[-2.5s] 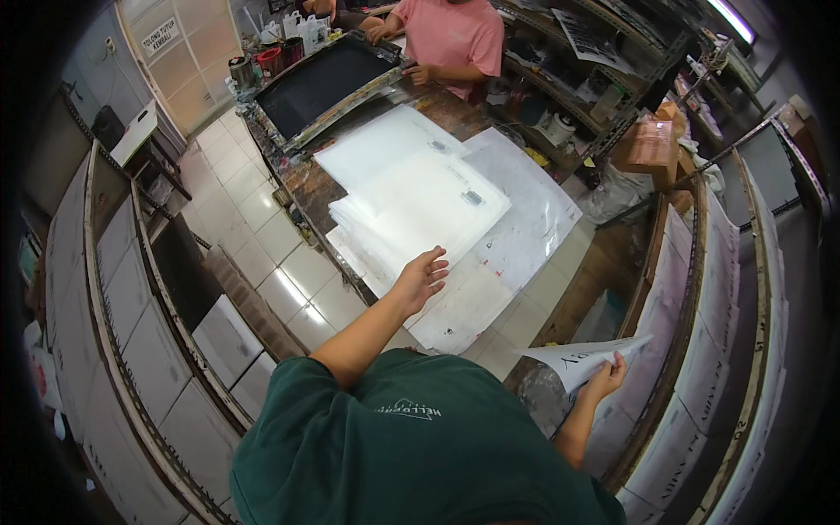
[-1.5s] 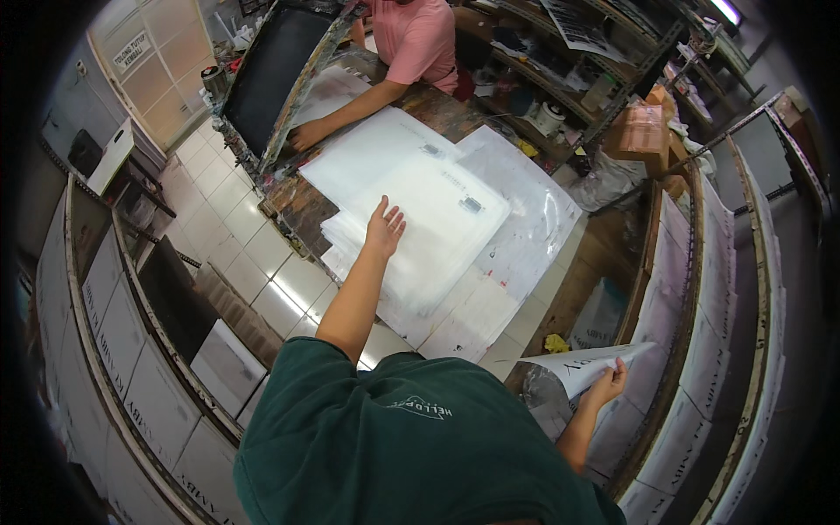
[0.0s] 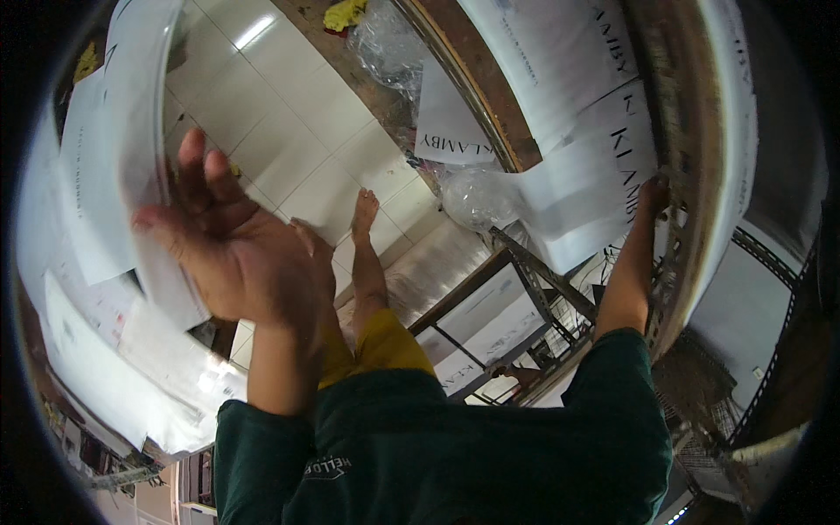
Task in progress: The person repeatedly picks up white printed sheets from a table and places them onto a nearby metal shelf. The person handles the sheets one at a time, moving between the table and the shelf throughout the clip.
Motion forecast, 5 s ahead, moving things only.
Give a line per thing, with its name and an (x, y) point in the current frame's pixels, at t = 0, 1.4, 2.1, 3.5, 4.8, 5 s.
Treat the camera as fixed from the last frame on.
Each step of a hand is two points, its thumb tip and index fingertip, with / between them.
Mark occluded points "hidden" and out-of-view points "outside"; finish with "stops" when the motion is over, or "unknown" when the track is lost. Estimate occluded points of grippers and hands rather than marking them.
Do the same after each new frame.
white KLAMBY printed sheet: (584, 184) (595, 198) stops
white KLAMBY printed sheet: (138, 144) (347, 172) (362, 441) (342, 252) (630, 502) (638, 470)
left hand: (146, 227)/(163, 155) (305, 241)/(318, 230) (346, 421)/(367, 381) (131, 437)/(122, 406) (154, 469)/(155, 452) (229, 495)/(228, 479)
right hand: (655, 175)/(658, 176) (418, 280)/(419, 272) (398, 388)/(386, 355) (441, 269)/(452, 236) outside/(678, 523) (640, 511)/(647, 500)

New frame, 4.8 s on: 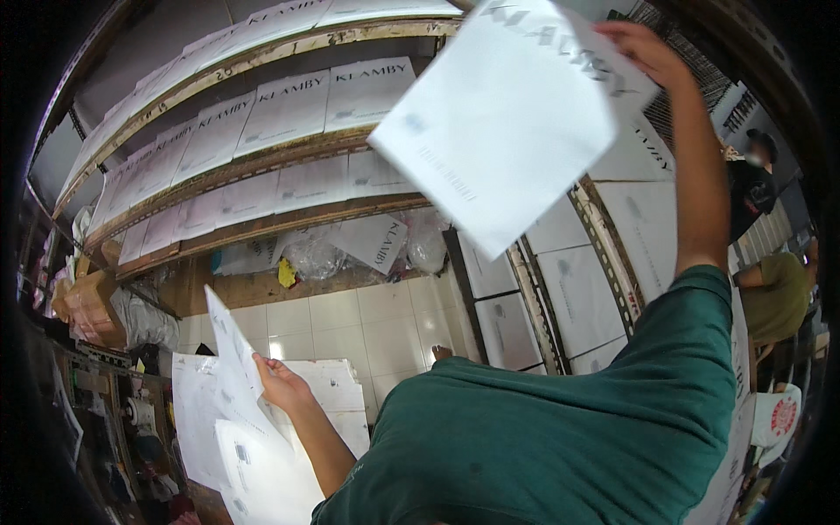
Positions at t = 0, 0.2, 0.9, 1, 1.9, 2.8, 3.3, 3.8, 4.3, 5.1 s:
white KLAMBY printed sheet: (505, 125) (599, 111) (594, 146) (594, 146) (590, 132) stops
white KLAMBY printed sheet: (236, 361) (257, 314) (329, 264) (328, 266) (325, 273) (288, 322) (315, 317) (302, 282) (308, 269) (337, 245)
white KLAMBY printed sheet: hidden hidden hidden hidden hidden hidden hidden outside outside (243, 466)
left hand: (254, 357)/(257, 357) (274, 327)/(277, 327) (303, 274)/(303, 273) (304, 275)/(304, 274) (300, 285)/(304, 285) (326, 268)/(317, 259) (320, 386)/(318, 368) (287, 470)/(286, 459) outside/(302, 521) (259, 471)/(260, 462)
right hand: (621, 54)/(595, 32) (682, 92)/(673, 88) (671, 149)/(662, 139) (671, 148)/(661, 137) (662, 127)/(657, 107) (344, 240)/(322, 227) (318, 226)/(307, 226) (305, 179)/(294, 179) (322, 172)/(310, 171) (334, 198)/(298, 180)

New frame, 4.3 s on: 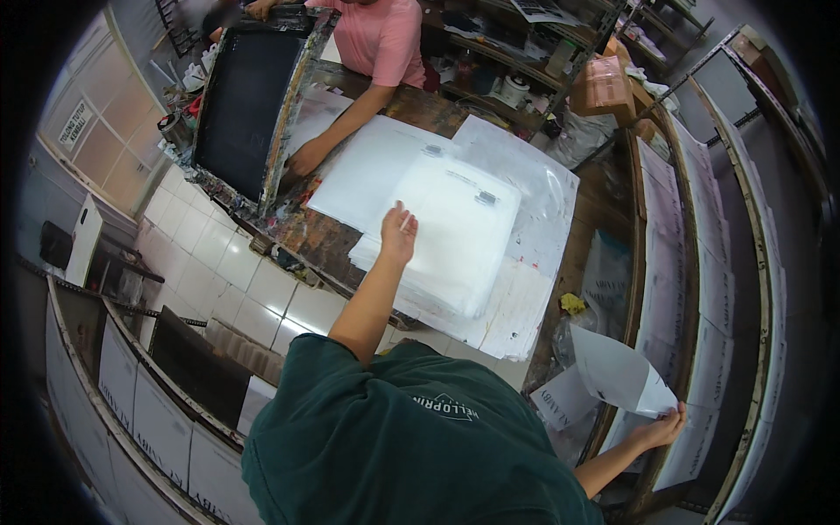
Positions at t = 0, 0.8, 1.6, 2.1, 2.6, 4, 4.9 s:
white KLAMBY printed sheet: (619, 374) (634, 417) outside outside outside stops
white KLAMBY printed sheet: (315, 115) (491, 203) (587, 335) (553, 392) (563, 410) (530, 425) (568, 454)
left hand: (397, 206)/(399, 206) (464, 203)/(469, 208) (556, 282)/(556, 291) (551, 312)/(549, 325) (577, 353)/(573, 362) (480, 371)/(495, 373) (454, 254)/(456, 261)
right hand: (677, 414)/(681, 404) (676, 435)/(696, 411) unknown

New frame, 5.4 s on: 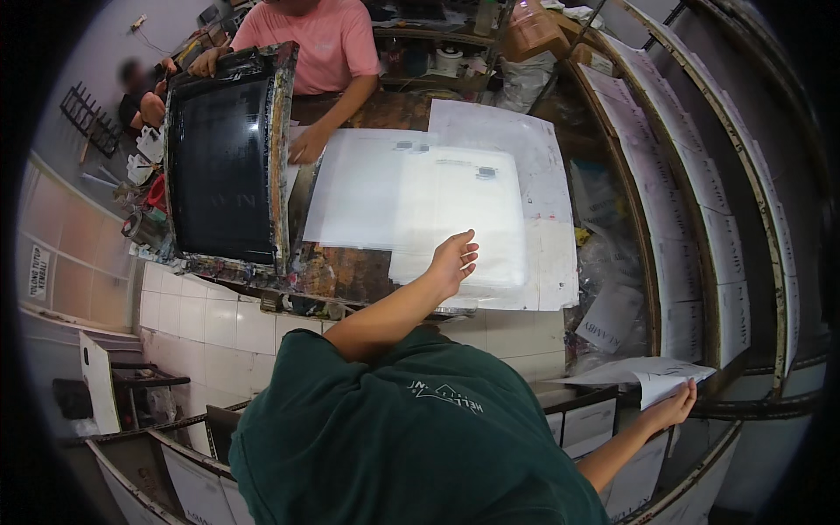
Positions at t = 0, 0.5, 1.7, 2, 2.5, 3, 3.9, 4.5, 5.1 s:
white KLAMBY printed sheet: (643, 375) (636, 372) (693, 492) outside outside outside stops
white KLAMBY printed sheet: (297, 155) (297, 155) (574, 235) (657, 294) (652, 351) (652, 391) (537, 523) (518, 474) (516, 460)
left hand: (472, 233)/(473, 238) (407, 216)/(408, 215) (578, 207)/(577, 212) (618, 245)/(621, 256) (635, 273)/(636, 287) (639, 299)/(642, 318) (571, 392)/(574, 410) (429, 377)/(441, 391) (410, 290)/(420, 300)

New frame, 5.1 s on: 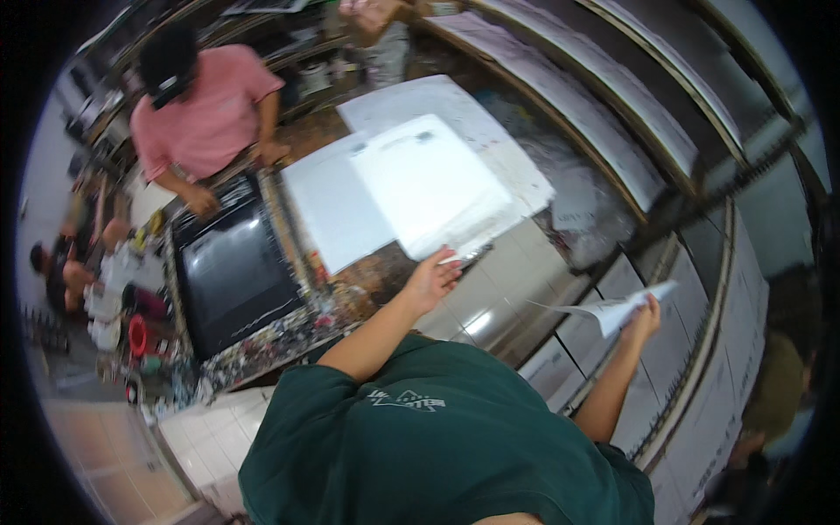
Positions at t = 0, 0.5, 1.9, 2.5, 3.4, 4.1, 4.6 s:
white KLAMBY printed sheet: (614, 310) (605, 321) (591, 291) (598, 311) (636, 306) (667, 473) outside
white KLAMBY printed sheet: hidden hidden hidden (296, 201) (343, 187) (443, 172) (531, 230)
left hand: (445, 249)/(454, 255) (448, 234)/(453, 240) (345, 257)/(353, 257) (341, 237)/(355, 235) (397, 200)/(389, 197) (435, 145)/(440, 140) (564, 172)/(581, 162)
right hand: (644, 306)/(650, 294) (630, 321)/(637, 308) (631, 296)/(636, 281) (635, 309)/(640, 295) (687, 317)/(691, 294) unknown

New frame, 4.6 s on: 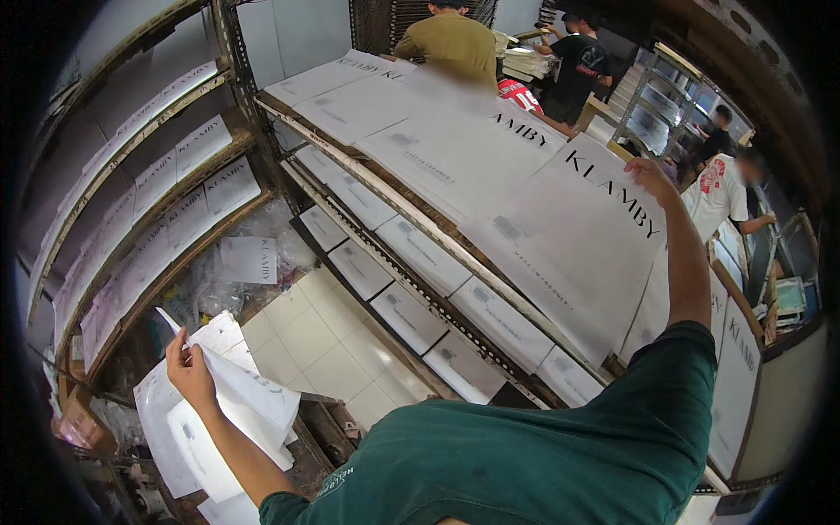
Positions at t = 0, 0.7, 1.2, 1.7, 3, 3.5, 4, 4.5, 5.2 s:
white KLAMBY printed sheet: (243, 387) (267, 335) (265, 331) (281, 315) (358, 311) (363, 318) (353, 322) (349, 331) (344, 341)
left hand: (191, 348)/(182, 329) (208, 317)/(189, 291) (218, 312)/(195, 284) (236, 265)/(217, 245) (302, 282)/(272, 265) (293, 388)/(274, 382) (300, 412)/(279, 413) (299, 459)/(276, 465) (320, 484)/(300, 484)
right hand: (639, 179)/(629, 173) (633, 172)/(622, 170) (626, 167)/(620, 165) (469, 68)/(468, 66) (349, 280)/(339, 271) (375, 289)/(363, 281) (360, 289)/(349, 285) (297, 321)/(287, 314) (351, 326)/(346, 317)

